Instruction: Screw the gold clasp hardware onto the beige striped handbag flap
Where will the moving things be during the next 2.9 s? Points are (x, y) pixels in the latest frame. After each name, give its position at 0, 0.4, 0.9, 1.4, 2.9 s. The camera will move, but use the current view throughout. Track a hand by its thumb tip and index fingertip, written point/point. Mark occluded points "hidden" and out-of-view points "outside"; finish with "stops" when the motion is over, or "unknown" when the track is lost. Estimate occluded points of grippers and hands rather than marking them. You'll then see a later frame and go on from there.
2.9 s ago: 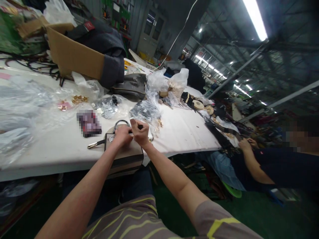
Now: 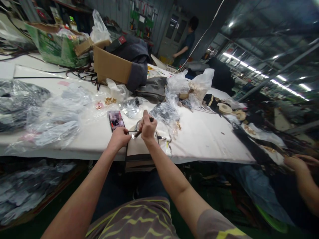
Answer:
right hand: (144, 111)/(145, 123) (140, 109)/(142, 122) (136, 104)/(139, 117) unknown

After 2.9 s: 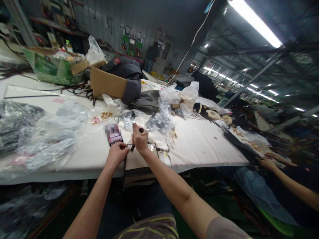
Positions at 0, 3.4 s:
beige striped handbag: (139, 164) (211, 131)

